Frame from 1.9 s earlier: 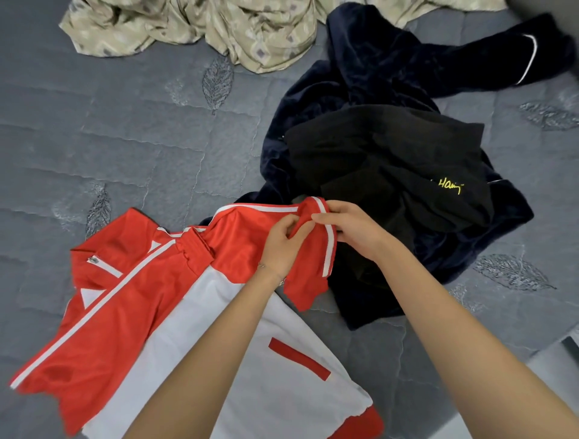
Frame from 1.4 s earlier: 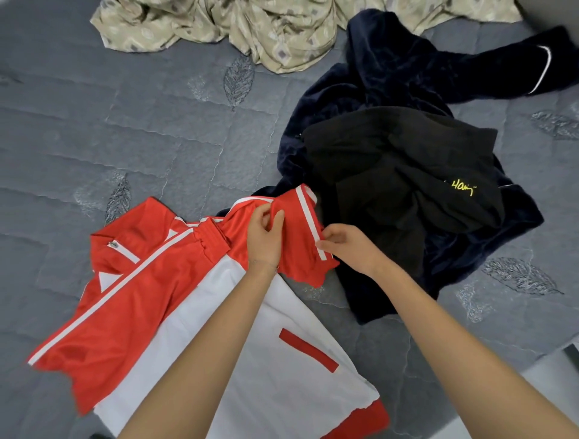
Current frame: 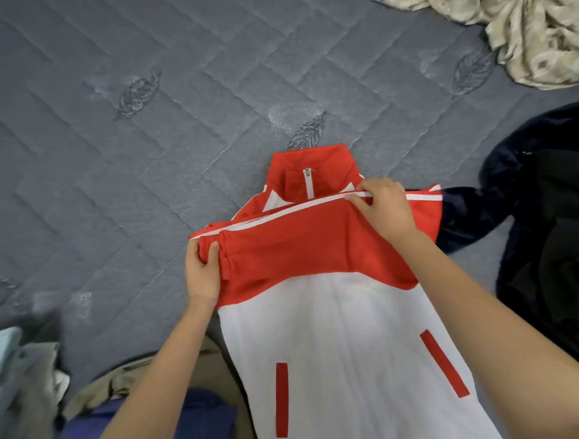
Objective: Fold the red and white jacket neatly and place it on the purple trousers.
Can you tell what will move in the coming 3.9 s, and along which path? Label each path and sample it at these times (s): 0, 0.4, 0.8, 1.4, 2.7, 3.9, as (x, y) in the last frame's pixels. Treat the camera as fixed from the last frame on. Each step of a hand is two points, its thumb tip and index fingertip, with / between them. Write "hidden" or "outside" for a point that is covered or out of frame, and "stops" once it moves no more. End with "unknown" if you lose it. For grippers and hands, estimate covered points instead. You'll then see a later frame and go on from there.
red and white jacket: (339, 303) (329, 304) (330, 312) (337, 315) outside (328, 293)
left hand: (214, 243)/(213, 240) (262, 266)/(260, 243) (291, 307)/(285, 277) (312, 437)/(299, 404) outside (225, 237)/(226, 239)
right hand: (347, 194)/(358, 197) (338, 231)/(341, 215) (333, 287)/(334, 255) (409, 419)/(409, 378) outside (421, 208)/(409, 205)

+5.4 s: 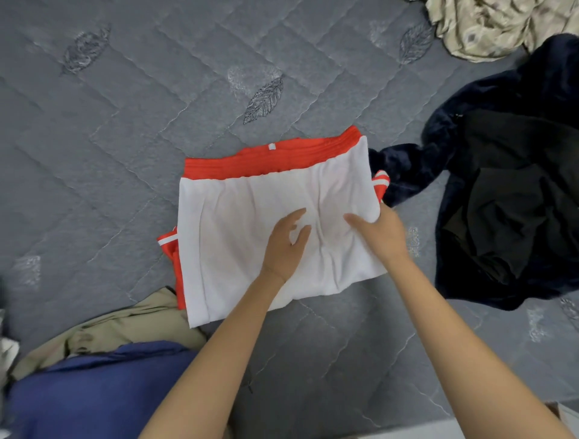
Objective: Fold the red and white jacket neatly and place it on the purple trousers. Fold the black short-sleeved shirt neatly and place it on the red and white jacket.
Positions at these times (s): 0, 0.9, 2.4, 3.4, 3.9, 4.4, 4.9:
red and white jacket: (267, 226) (237, 235) (278, 281) (275, 292) (179, 322) (179, 343) (160, 355)
left hand: (306, 223)/(305, 208) (173, 255)/(155, 238) (234, 254)/(207, 224) (191, 322)/(176, 314) outside (27, 417)/(6, 406) outside
right hand: (349, 213)/(357, 204) (229, 240)/(230, 215) (309, 268)/(321, 268) (308, 322)/(311, 306) (140, 432)/(160, 394) (152, 411)/(168, 393) outside/(175, 395)

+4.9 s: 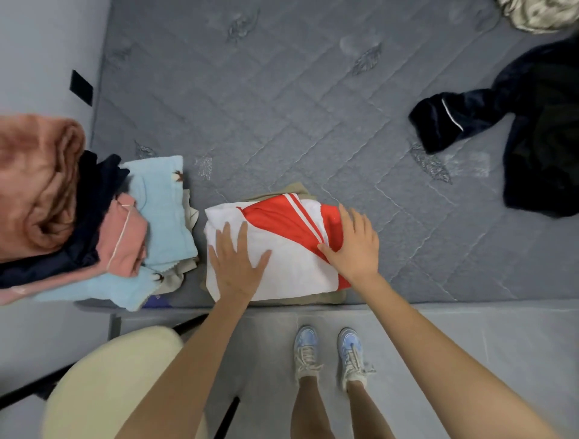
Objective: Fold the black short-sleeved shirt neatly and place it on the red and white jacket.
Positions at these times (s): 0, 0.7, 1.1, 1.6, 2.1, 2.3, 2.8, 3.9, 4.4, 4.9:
black shorts with yellow print: (554, 145) (554, 145) (554, 145) (554, 145) (554, 145) (554, 145) (559, 142) outside outside outside
left hand: (269, 246)/(243, 224) (577, 158)/(561, 92) outside outside outside outside (575, 65)/(553, 75) outside outside outside
right hand: (319, 243)/(345, 205) outside outside outside outside outside outside outside outside outside

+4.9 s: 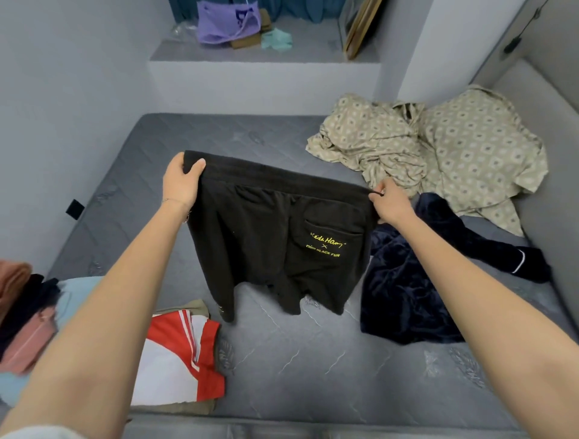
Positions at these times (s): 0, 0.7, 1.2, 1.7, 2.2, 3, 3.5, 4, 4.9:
black shorts with yellow print: (280, 231) (191, 238) (202, 253) (218, 257) (224, 271) (227, 285) (224, 291) (224, 283) (291, 271)
left hand: (201, 160)/(202, 158) (181, 192)/(174, 191) (222, 220)/(229, 211) (218, 205)/(225, 192) (218, 240)/(228, 227) (216, 263)/(205, 258) (220, 253)/(213, 251) (220, 258)/(230, 234) (261, 255)/(260, 260)
right hand: (372, 192)/(377, 194) (219, 199)/(217, 202) (222, 185)/(227, 201) (223, 234)/(229, 229) (245, 246)/(250, 242) (259, 264)/(256, 260) (236, 285)/(256, 281) (228, 275)/(249, 278) (295, 237)/(294, 237)

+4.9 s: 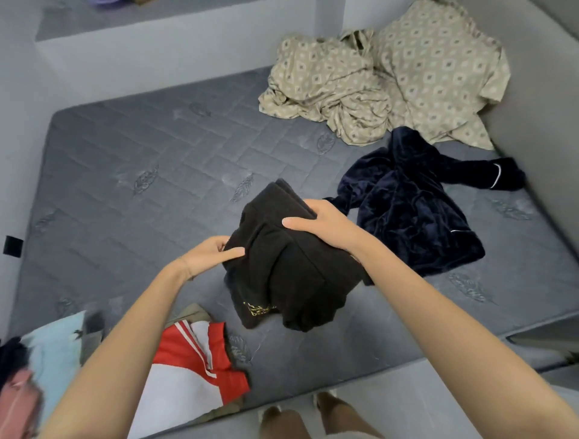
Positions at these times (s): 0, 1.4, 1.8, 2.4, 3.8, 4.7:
black shorts with yellow print: (289, 258) (321, 273) (319, 267) (315, 268) (309, 263) (309, 268)
left hand: (250, 251)/(250, 254) (270, 276)/(266, 277) (256, 266)/(255, 267) (248, 257)/(244, 264) (245, 280)/(242, 291) (242, 285)/(241, 285)
right hand: (285, 220)/(284, 221) (327, 250)/(331, 236) (278, 276)/(271, 269) (279, 255)/(284, 237) (272, 262)/(268, 260) (297, 263)/(292, 257)

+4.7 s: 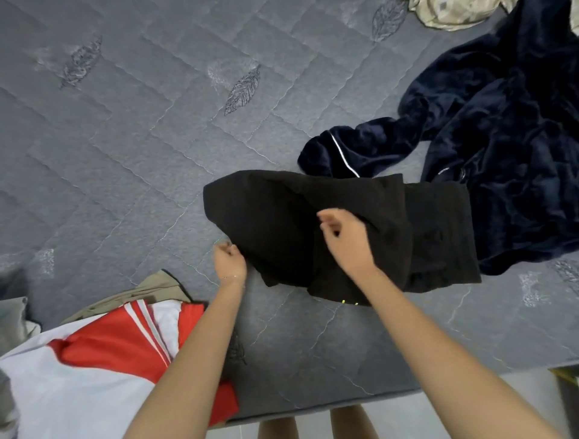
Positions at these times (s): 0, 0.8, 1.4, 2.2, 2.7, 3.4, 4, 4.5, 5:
black shorts with yellow print: (344, 235) (338, 237) (336, 238) (330, 241) (337, 240) (349, 238) (347, 237) (341, 236) (338, 240)
left hand: (232, 249)/(232, 247) (271, 232)/(246, 217) (254, 259)/(251, 254) (214, 268)/(216, 259) (248, 255)/(243, 226) (339, 233)/(341, 215) (245, 214)/(242, 215) (234, 221)/(216, 203) (358, 267)/(360, 225)
right hand: (327, 226)/(319, 215) (277, 278)/(291, 240) (272, 290)/(285, 253) (260, 301)/(271, 265) (262, 288)/(271, 257) (378, 239)/(401, 231) (253, 247)/(256, 219) (340, 235)/(359, 207) (400, 244)/(427, 212)

